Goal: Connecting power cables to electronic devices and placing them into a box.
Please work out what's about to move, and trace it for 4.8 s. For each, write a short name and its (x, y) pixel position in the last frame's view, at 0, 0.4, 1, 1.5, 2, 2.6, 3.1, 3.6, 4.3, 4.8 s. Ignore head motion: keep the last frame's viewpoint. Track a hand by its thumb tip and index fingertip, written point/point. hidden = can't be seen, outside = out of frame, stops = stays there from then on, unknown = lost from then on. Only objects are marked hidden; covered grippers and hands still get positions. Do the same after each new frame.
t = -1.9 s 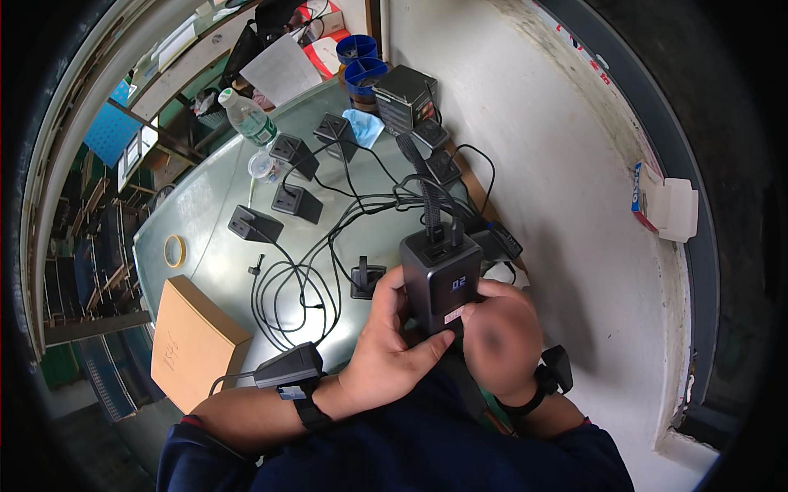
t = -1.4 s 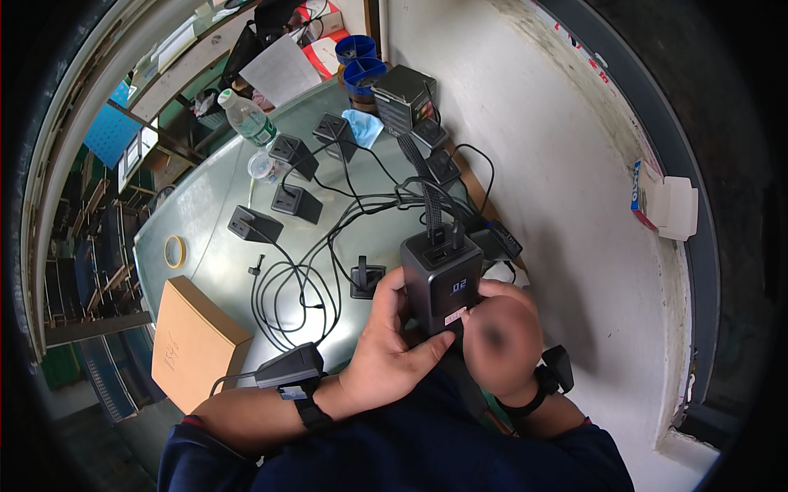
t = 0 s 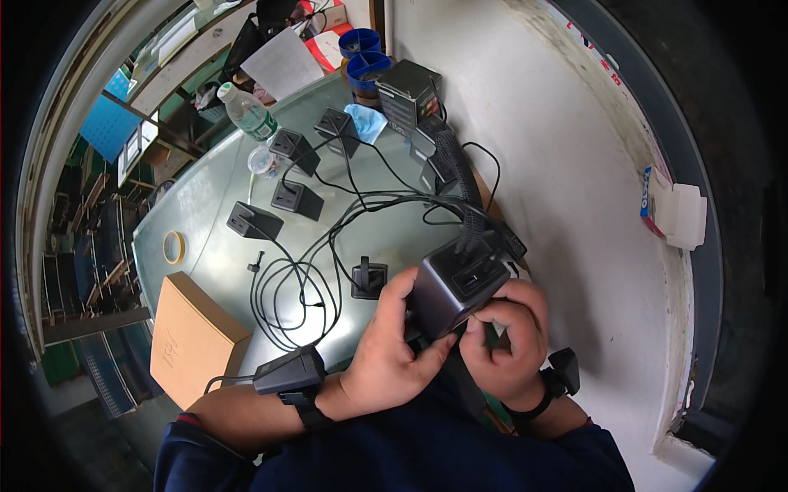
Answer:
dark gray power bank with display and strap: (456, 288) (448, 282) (445, 286) (444, 284) (443, 283) (445, 281) (442, 274) (440, 274) (443, 279) (452, 287)

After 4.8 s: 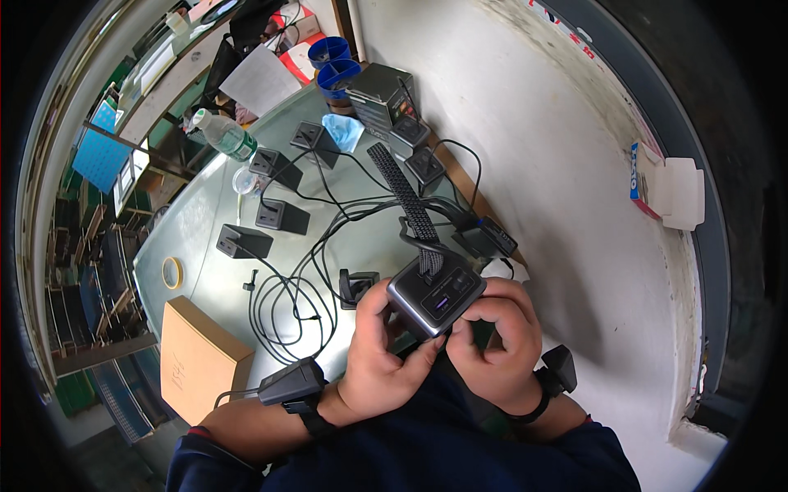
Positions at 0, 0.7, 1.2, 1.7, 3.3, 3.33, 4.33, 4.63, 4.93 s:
dark gray power bank with display and strap: (435, 293) (425, 288) (436, 294) (437, 295) (439, 290) (438, 289) (399, 309) (388, 315) (389, 313)
left hand: (439, 341)/(402, 276) (441, 346)/(399, 269) (442, 344)/(403, 274) (443, 343)/(405, 274) (442, 339)/(404, 268) (442, 338)/(403, 267) (395, 347)/(397, 275) stops
right hand: (458, 319)/(467, 311) (458, 321)/(468, 313) (456, 322)/(469, 314) (457, 319)/(471, 309) (457, 318)/(473, 307) (457, 319)/(473, 307) (435, 335)/(445, 266) (427, 342)/(436, 276) (425, 342)/(432, 278)

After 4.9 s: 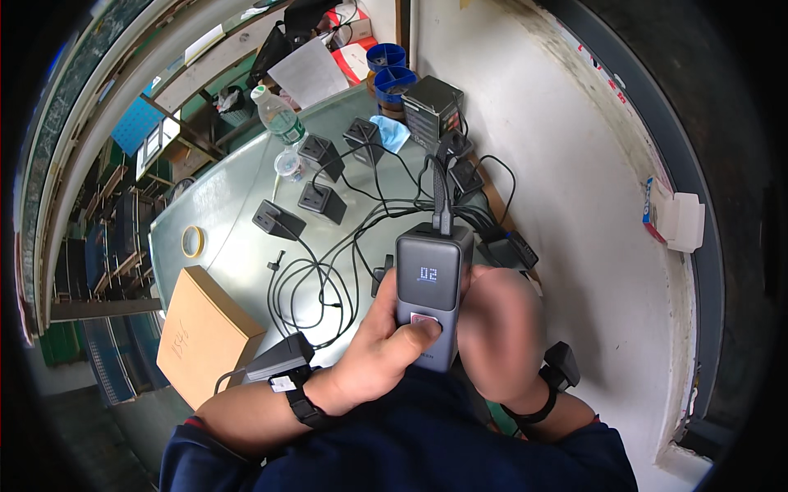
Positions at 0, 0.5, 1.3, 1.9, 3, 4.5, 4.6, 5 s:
dark gray power bank with display and strap: (431, 298) (430, 299) (445, 302) (453, 311) (458, 265) (450, 264) stops
left hand: (432, 324)/(435, 270) (422, 309)/(441, 268) (441, 338)/(441, 272) (435, 345)/(441, 286) (313, 383)/(312, 373) (264, 428)/(267, 430) (263, 425)/(267, 427) (254, 404)/(255, 403)
right hand: (458, 328)/(474, 270) (461, 324)/(476, 267) (474, 316)/(485, 251) (449, 333)/(461, 272) (455, 277)/(474, 244) (294, 306)/(296, 292) (291, 297)/(295, 281) (285, 271)/(285, 263)

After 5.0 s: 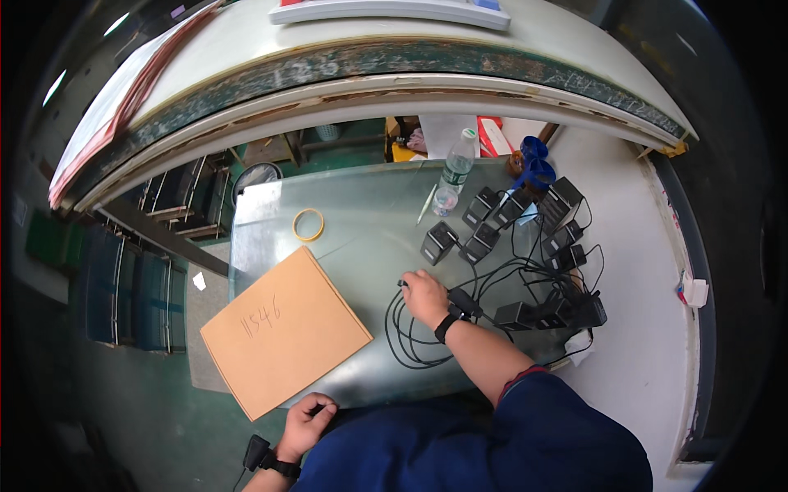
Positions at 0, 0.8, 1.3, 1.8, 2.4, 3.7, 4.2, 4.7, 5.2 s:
coiled black cable: (421, 330) (435, 319) (434, 318) (438, 319) (431, 312) (424, 314) (426, 308) (424, 306) (425, 316)
small gray plug adapter: (401, 283) (404, 362) (400, 364) (419, 375) (429, 355) (426, 360) (433, 338) (429, 327) hidden
left hand: (333, 408)/(333, 407) (394, 363)/(407, 350) (390, 364)/(397, 354) (408, 381)/(409, 364) (423, 359)/(421, 349) (413, 344)/(422, 341) (412, 337)/(426, 330) (418, 339)/(416, 327) (386, 327)/(393, 323)
right hand: (403, 289)/(406, 281) (412, 370)/(413, 358) (405, 373)/(407, 362) (424, 386)/(415, 386) (431, 371)/(430, 366) (436, 373)/(436, 367) (447, 351)/(441, 348) (447, 332)/(451, 336) (489, 311)/(480, 330)

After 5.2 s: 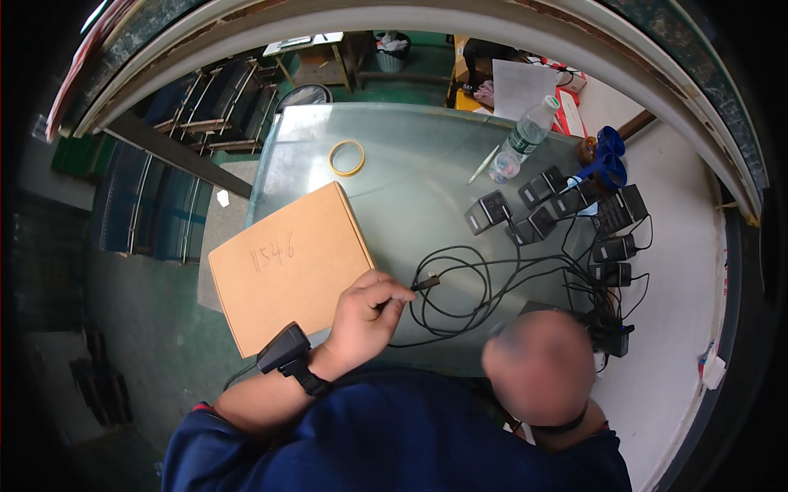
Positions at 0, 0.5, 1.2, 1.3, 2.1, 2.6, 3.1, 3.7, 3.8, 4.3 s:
left hand: (407, 299)/(415, 297) (381, 300)/(376, 268) (269, 345)/(254, 327) (269, 341)/(254, 322) (271, 338)/(258, 327) (268, 344)/(252, 332) (235, 331)/(247, 330) (233, 335)/(251, 332) (230, 334)/(249, 330) (212, 326)/(243, 320)
right hand: (534, 343)/(513, 357) (500, 309)/(492, 293) (400, 294)/(406, 278) (403, 294)/(405, 282) (405, 295)/(404, 296) (393, 312)/(401, 301) (406, 286)/(403, 282) (405, 282)/(399, 282) (410, 277)/(400, 281) (415, 247)/(404, 266)

